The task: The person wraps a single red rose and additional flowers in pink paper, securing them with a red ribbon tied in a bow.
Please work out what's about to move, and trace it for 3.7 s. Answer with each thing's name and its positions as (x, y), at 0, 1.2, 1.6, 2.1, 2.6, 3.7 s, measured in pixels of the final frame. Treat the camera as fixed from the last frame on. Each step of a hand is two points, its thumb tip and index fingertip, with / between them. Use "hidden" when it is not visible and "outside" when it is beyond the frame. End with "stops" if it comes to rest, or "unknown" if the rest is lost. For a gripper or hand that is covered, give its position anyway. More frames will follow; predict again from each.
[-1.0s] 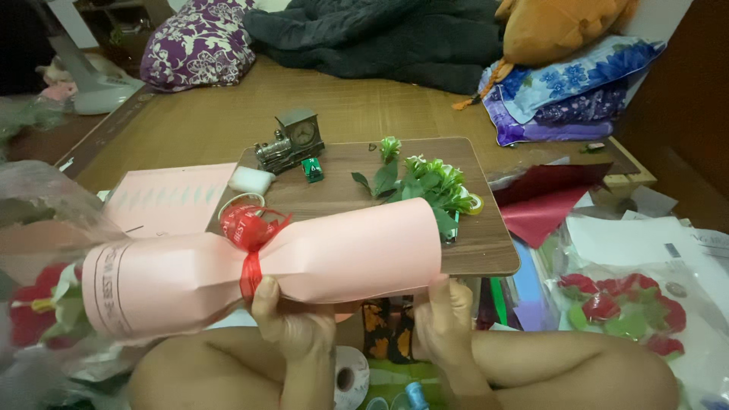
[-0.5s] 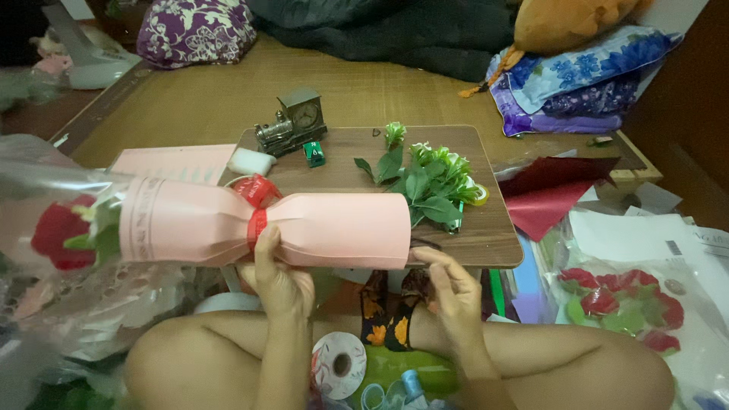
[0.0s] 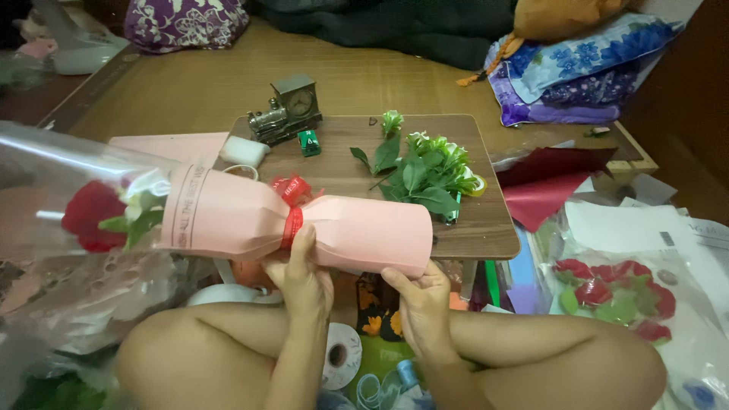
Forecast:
red rose bouquet in pink paper: (233, 216) (327, 259) (361, 260) (356, 263) (337, 271) (310, 282)
left hand: (308, 232)/(268, 219) (363, 291)/(337, 232) (389, 302)/(353, 272) (382, 303)/(357, 279) (368, 304)/(351, 279) (347, 304)/(308, 291)
right hand: (386, 277)/(395, 258) (503, 254)/(482, 245) (489, 256)/(475, 253) (467, 265)/(453, 261) (453, 279)/(438, 277) (514, 292)/(496, 287)

